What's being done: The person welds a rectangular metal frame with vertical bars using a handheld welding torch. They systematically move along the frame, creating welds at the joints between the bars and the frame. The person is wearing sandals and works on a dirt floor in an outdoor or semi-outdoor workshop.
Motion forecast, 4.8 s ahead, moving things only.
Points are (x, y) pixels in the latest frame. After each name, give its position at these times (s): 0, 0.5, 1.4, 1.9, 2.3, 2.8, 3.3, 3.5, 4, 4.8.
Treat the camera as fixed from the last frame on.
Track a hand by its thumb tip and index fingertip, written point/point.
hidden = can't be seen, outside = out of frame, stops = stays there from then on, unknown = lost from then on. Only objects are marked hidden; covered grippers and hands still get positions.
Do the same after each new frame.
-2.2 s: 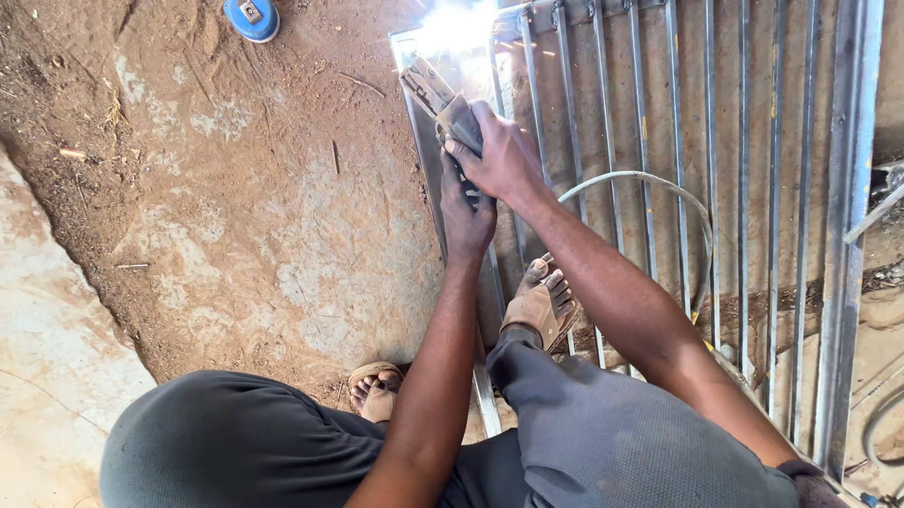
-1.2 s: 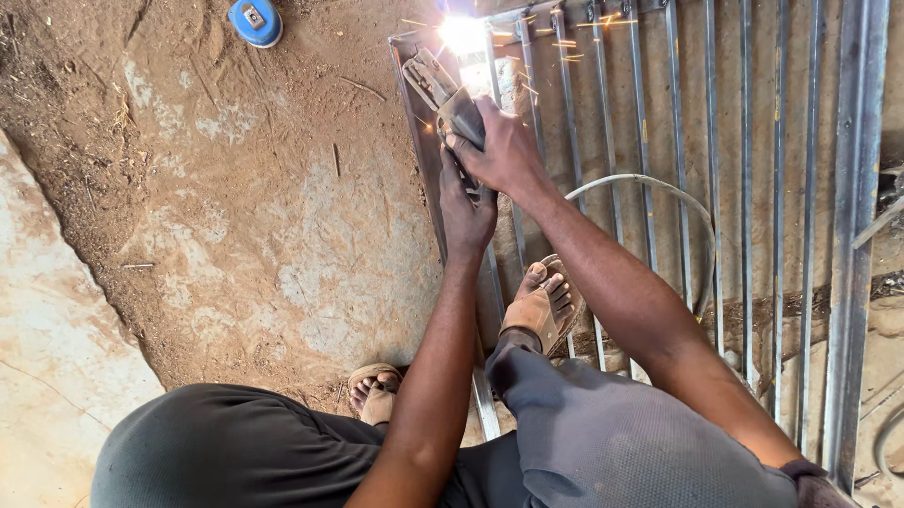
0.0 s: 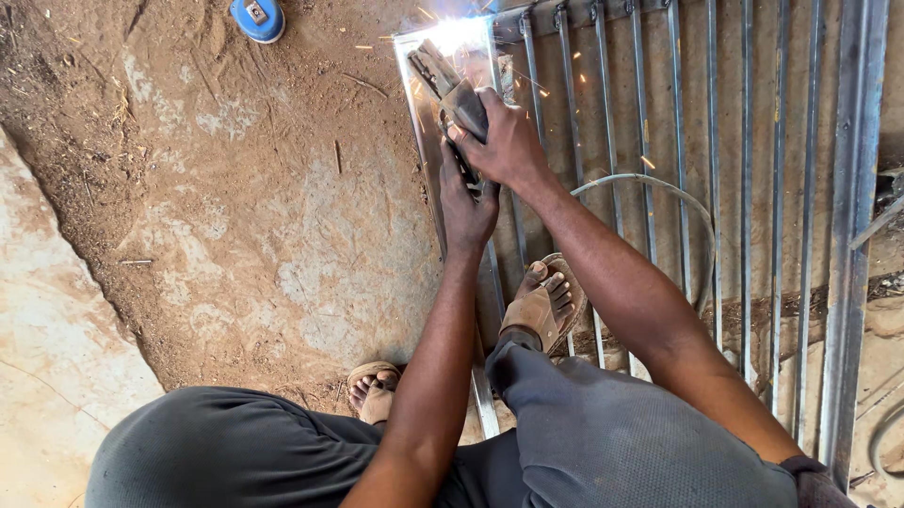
welding electrode holder with cable: (459, 100) (458, 100) (457, 100) (456, 98) (456, 98) (455, 97) (457, 99) (457, 99) (460, 101) (441, 171)
left hand: (491, 177)/(443, 142) (489, 177)/(441, 141) (490, 177)/(442, 141) (489, 177)/(440, 143) (493, 174)/(441, 145) (488, 176)/(441, 143) (490, 173)/(441, 141) (492, 173)/(442, 141) (494, 173)/(444, 143) (483, 227)/(444, 200)
right hand: (453, 133)/(472, 104) (450, 131)/(471, 105) (448, 131)/(469, 107) (449, 128)/(468, 108) (449, 129)/(468, 106) (448, 126)/(468, 104) (448, 128)/(471, 104) (449, 129)/(472, 100) (450, 131)/(473, 102) (451, 208)/(459, 164)

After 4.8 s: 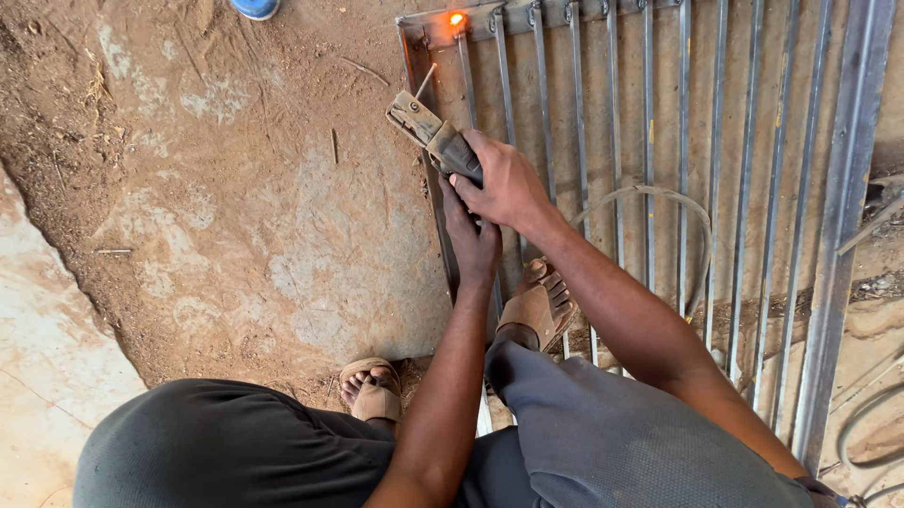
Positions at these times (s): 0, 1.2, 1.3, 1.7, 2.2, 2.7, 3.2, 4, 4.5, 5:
welding electrode holder with cable: (444, 143) (507, 72) (502, 74) (504, 66) (508, 68) (507, 71) (503, 73) (537, 73) (524, 64) (522, 67)
left hand: (485, 203)/(446, 173) (476, 160)/(451, 130) (473, 157)/(442, 127) (485, 154)/(450, 118) (487, 156)/(449, 121) (490, 159)/(451, 123) (487, 161)/(448, 125) (506, 161)/(468, 122) (509, 144)/(468, 108) (504, 145)/(464, 115)
right hand: (454, 181)/(463, 134) (474, 110)/(498, 98) (462, 108)/(496, 92) (461, 105)/(504, 85) (462, 106)/(506, 88) (463, 108)/(502, 95) (460, 112)/(496, 99) (493, 101)/(526, 84) (486, 86)/(524, 73) (480, 90)/(531, 75)

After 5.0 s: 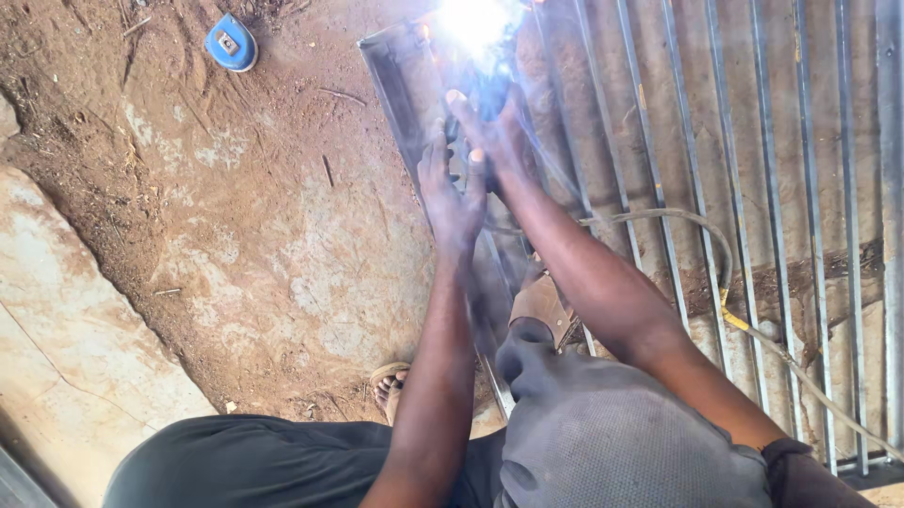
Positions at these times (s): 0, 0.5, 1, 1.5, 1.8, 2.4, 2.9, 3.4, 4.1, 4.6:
welding electrode holder with cable: (489, 71) (490, 74) (491, 76) (489, 78) (529, 79) (525, 74) (524, 82) (523, 82) (523, 85) (533, 92)
left hand: (480, 151)/(438, 128) (480, 156)/(440, 127) (480, 161)/(439, 130) (479, 160)/(436, 130) (501, 165)/(462, 125) (518, 160)/(468, 121) (516, 162)/(468, 122) (515, 167)/(471, 126) (516, 166)/(468, 127) (521, 172)/(484, 129)
right hand: (452, 101)/(506, 75) (453, 107)/(515, 84) (450, 109)/(493, 84) (453, 110)/(508, 84) (488, 102)/(517, 89) (484, 94)/(512, 86) (478, 98)/(522, 81) (477, 102)/(519, 87) (475, 104)/(523, 83) (490, 109)/(524, 100)

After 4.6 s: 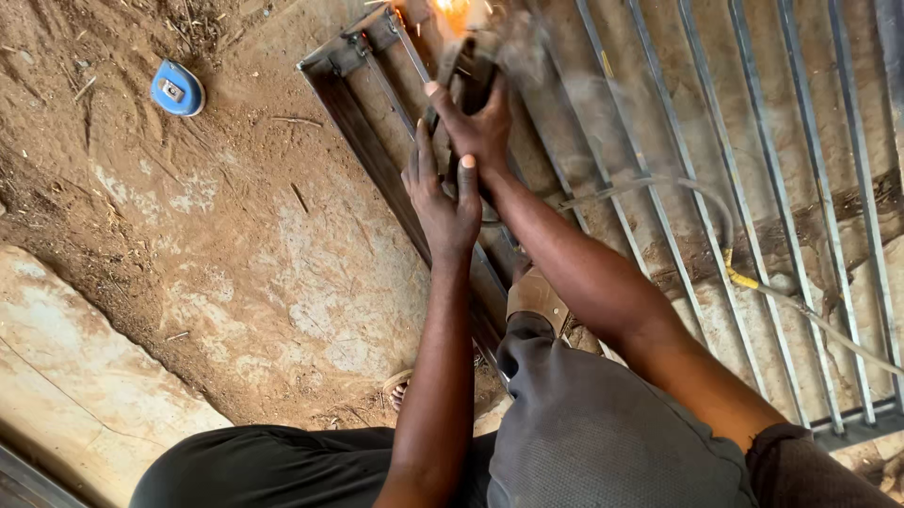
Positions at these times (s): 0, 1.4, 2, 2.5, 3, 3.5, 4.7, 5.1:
welding electrode holder with cable: (472, 68) (514, 57) (481, 30) (477, 31) (478, 31) (491, 25) (505, 2) (508, 0)
left hand: (470, 157)/(424, 119) (489, 159)/(445, 128) (471, 120)/(424, 94) (469, 121)/(423, 94) (472, 120)/(425, 93) (478, 124)/(436, 90) (511, 95)/(454, 54) (506, 101)/(457, 60)
right hand: (434, 94)/(473, 74) (462, 95)/(514, 72) (434, 61)/(486, 45) (433, 63)/(485, 49) (432, 61)/(485, 42) (449, 58)/(503, 37) (460, 24)/(511, 7) (462, 30)/(514, 11)

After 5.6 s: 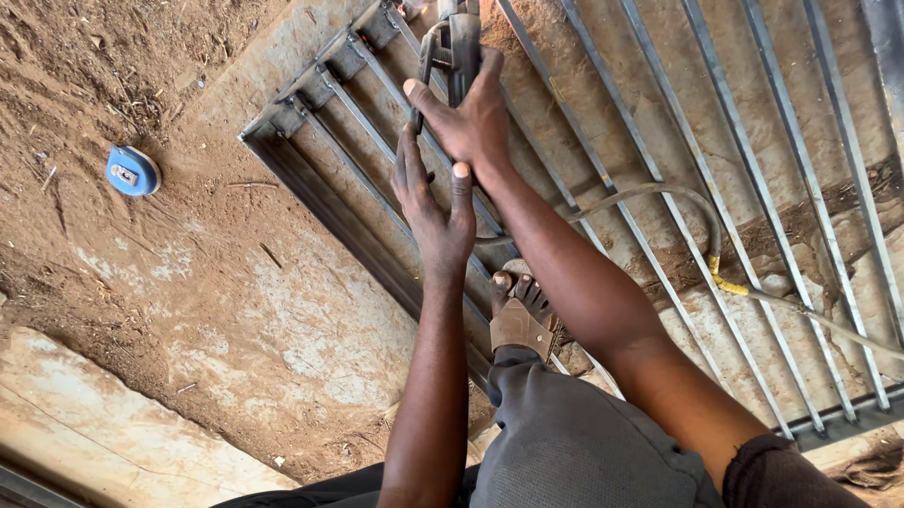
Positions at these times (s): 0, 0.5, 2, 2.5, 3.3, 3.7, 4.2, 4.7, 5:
welding electrode holder with cable: (458, 54) (495, 101) outside outside outside outside outside outside outside
left hand: (464, 163)/(406, 130) (479, 193)/(474, 193) (410, 216)/(408, 202) (374, 224)/(371, 206) (343, 282)/(333, 282) (362, 300)/(313, 336) (369, 307)/(313, 346) (364, 315)/(312, 346) (345, 432)/(334, 423)
right hand: (412, 88)/(472, 59) (486, 146)/(493, 103) (481, 2)/outside outside outside outside outside (630, 97)/(640, 89) (840, 160)/(843, 165)

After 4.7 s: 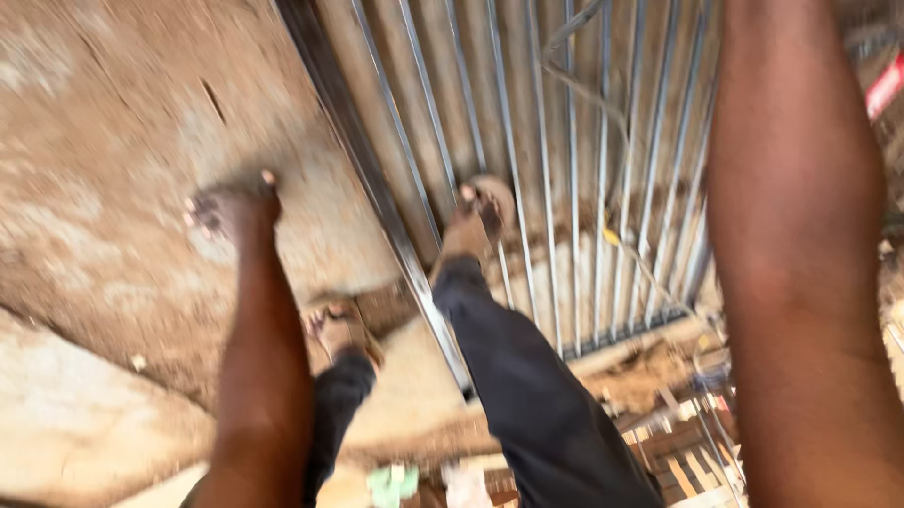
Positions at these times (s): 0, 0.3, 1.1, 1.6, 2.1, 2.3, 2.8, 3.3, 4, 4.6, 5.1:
left hand: (271, 173)/(193, 193) (224, 295)/(206, 287) (298, 455)/(288, 434) outside outside/(394, 470) (389, 448)/(387, 410) (83, 191)/(123, 183) outside unknown
right hand: outside (759, 102)/(756, 110) (753, 193)/(769, 183) (707, 398)/(703, 374) outside/(890, 261) (833, 261)/(804, 246) outside/(734, 14) unknown

